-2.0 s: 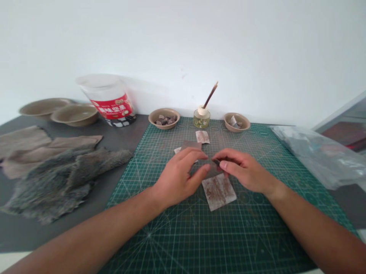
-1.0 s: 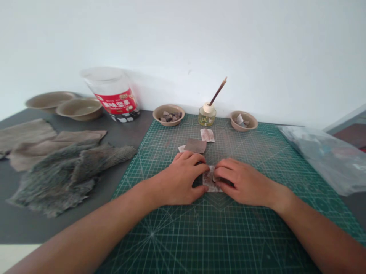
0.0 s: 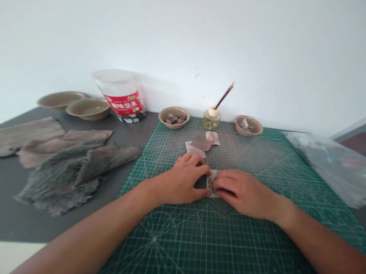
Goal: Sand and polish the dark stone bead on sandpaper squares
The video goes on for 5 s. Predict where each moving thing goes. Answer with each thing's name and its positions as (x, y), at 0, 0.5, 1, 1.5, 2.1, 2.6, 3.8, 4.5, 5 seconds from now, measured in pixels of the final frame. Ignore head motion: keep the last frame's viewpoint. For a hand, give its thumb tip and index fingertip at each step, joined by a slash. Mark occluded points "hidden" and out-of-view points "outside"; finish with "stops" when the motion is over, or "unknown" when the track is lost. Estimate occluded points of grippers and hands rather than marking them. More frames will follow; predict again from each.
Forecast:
dark stone bead: (213, 186) (221, 175) (223, 177) (220, 187) (219, 178) (223, 177) (220, 187) (218, 193) (218, 178)
right hand: (219, 190)/(215, 191) (224, 179)/(224, 183) (225, 182)/(223, 186) (222, 193)/(221, 198) (223, 184)/(221, 188) (225, 182)/(225, 186) (223, 192)/(222, 197) (221, 196)/(221, 200) (225, 185)/(220, 188)

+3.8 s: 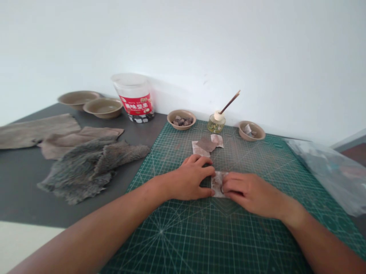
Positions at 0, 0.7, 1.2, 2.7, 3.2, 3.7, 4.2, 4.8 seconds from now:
dark stone bead: (222, 188) (220, 193) (221, 179) (222, 189) (220, 179) (227, 178) (216, 188) (221, 186)
right hand: (225, 192)/(224, 197) (223, 196)/(223, 200) (228, 186)/(222, 189) (224, 191)/(223, 195) (225, 182)/(224, 185) (227, 184)/(225, 188) (223, 193)/(220, 197) (238, 110)/(249, 85)

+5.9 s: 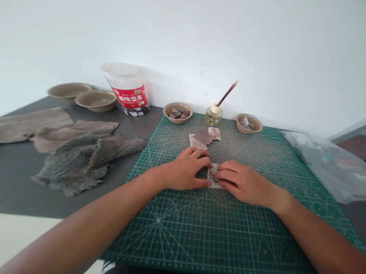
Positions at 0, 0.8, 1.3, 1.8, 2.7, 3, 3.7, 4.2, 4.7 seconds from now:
dark stone bead: (216, 178) (216, 176) (219, 170) (220, 182) (221, 170) (219, 168) (219, 168) (214, 182) (216, 175)
right hand: (221, 182)/(214, 181) (219, 180)/(217, 182) (222, 177)/(221, 180) (221, 185)/(221, 188) (224, 176)/(222, 180) (225, 173)/(222, 175) (221, 172)/(219, 174) (216, 187)/(214, 189) (219, 180)/(216, 181)

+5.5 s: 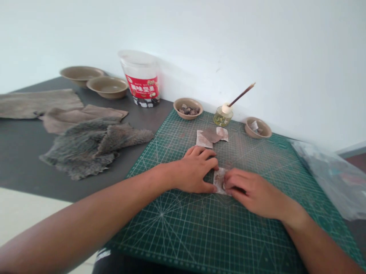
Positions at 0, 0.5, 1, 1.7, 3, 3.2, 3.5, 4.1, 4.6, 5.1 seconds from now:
dark stone bead: (224, 186) (225, 171) (218, 182) (219, 181) (215, 180) (223, 172) (220, 176) (217, 181) (227, 173) (221, 176)
left hand: (215, 191)/(216, 171) (214, 189)/(217, 171) (215, 191)/(216, 172) (213, 190)/(216, 172) (210, 187)/(215, 171) (208, 185)/(214, 173) (207, 185)/(213, 173) (209, 185)/(214, 173) (210, 186)/(217, 171) (212, 187)/(217, 171)
right hand: (226, 186)/(225, 190) (228, 178)/(224, 181) (225, 184)/(222, 186) (227, 183)/(224, 187) (221, 185)/(221, 188) (224, 177)/(224, 180) (223, 181)/(222, 183) (223, 184)/(223, 185) (227, 176)/(225, 180) (226, 180)/(224, 183)

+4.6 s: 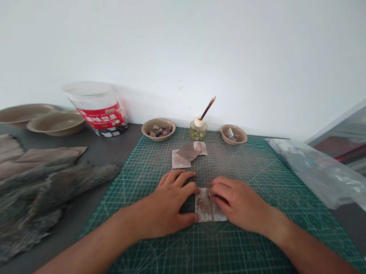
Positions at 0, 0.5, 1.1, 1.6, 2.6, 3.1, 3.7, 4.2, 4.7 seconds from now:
dark stone bead: (210, 195) (204, 201) (201, 207) (213, 201) (205, 209) (210, 191) (209, 191) (204, 207) (215, 188)
right hand: (211, 200)/(210, 204) (210, 205)/(209, 209) (209, 209)/(207, 211) (213, 211)/(214, 215) (210, 208)/(209, 213) (211, 200)/(210, 205) (212, 202)/(210, 206) (211, 209)/(210, 214) (214, 191)/(214, 190)

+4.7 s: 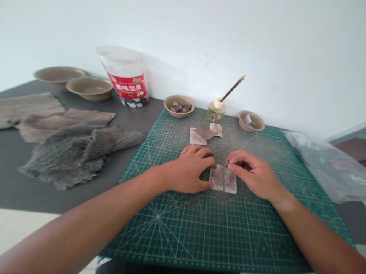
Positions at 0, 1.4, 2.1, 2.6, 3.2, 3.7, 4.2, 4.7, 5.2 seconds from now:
dark stone bead: (229, 163) (233, 162) (232, 168) (230, 170) (229, 174) (234, 170) (230, 171) (229, 169) (228, 167)
left hand: (212, 186)/(215, 170) (231, 167)/(234, 159) (231, 175)/(245, 164) (240, 178)/(242, 173) (240, 164)/(229, 173) (238, 175)/(243, 165) (241, 181)/(235, 173) (245, 183)/(227, 176) (216, 159)/(219, 157)
right hand: (228, 165)/(228, 165) (239, 165)/(239, 163) (237, 170)/(233, 159) (237, 172)/(230, 166) (231, 176)/(224, 169) (239, 170)/(230, 162) (235, 173)/(226, 166) (235, 179)/(222, 170) (227, 177)/(228, 173)

